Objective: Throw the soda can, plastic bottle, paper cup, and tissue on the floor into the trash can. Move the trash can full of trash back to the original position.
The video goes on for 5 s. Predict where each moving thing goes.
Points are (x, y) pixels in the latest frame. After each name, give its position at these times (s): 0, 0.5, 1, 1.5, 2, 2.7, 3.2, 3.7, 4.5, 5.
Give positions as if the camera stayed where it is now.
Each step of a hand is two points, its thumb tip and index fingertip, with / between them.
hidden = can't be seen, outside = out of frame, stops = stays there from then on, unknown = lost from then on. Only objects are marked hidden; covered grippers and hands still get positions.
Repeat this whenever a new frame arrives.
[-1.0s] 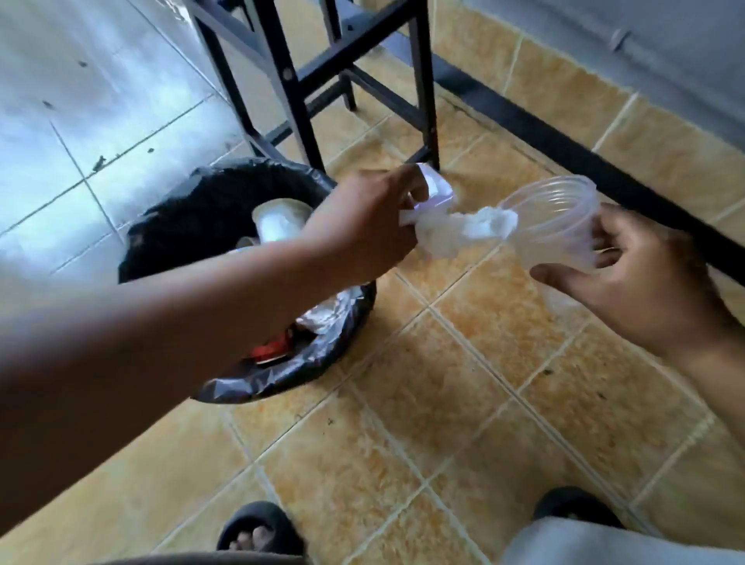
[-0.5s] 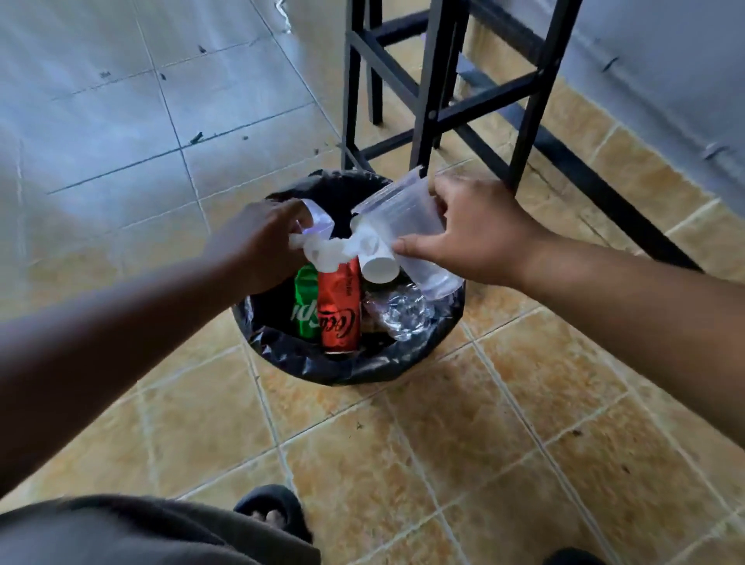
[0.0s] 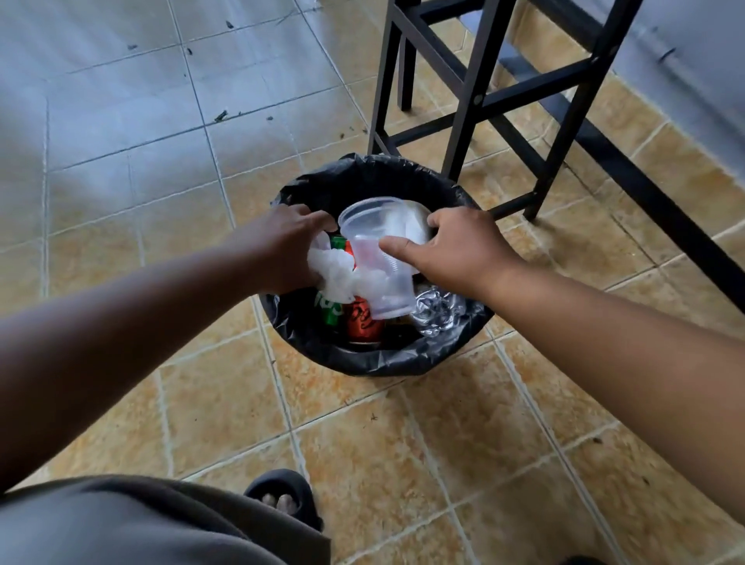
trash can with black liner: (376, 266) (376, 266) (378, 266) (389, 182) hidden hidden hidden hidden hidden hidden
clear plastic cup: (382, 256) (377, 302) (377, 302) (397, 297) hidden hidden hidden hidden hidden hidden
crumpled white tissues: (338, 271) (319, 289) (319, 289) (278, 265) hidden hidden hidden hidden hidden hidden
left hand: (326, 283)/(334, 224) (302, 223)/(299, 192) (267, 229)/(270, 203) (179, 157)/(189, 114) unknown
right hand: (381, 239)/(429, 251) (467, 231)/(488, 204) (485, 244)/(486, 237) (619, 166)/(603, 138) unknown

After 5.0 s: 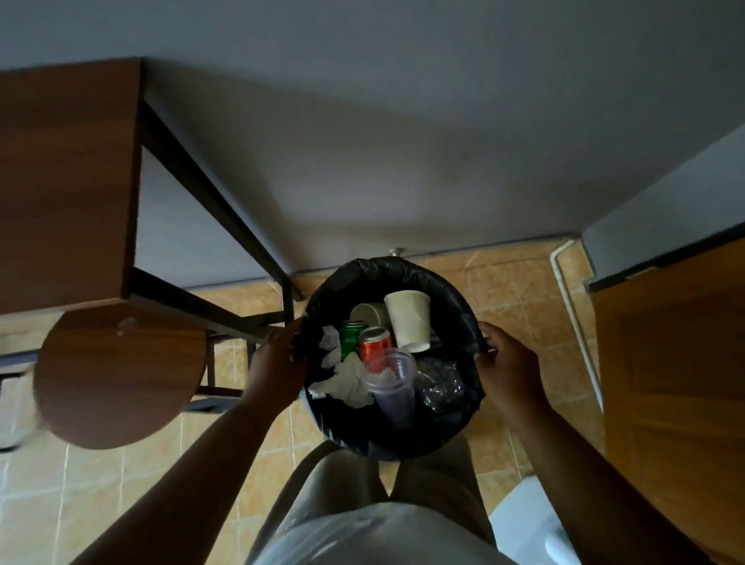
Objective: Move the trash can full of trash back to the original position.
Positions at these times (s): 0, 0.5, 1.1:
trash can with black liner: (391, 359) (373, 333) (351, 316)
clear plastic cup: (392, 387) (380, 353) (359, 333)
crumpled white tissues: (343, 380) (346, 362) (335, 340)
left hand: (305, 353)/(307, 321) (327, 348)/(317, 326) (319, 333)/(316, 318)
right hand: (481, 355)/(477, 325) (422, 313)/(417, 297) (385, 303)/(386, 291)

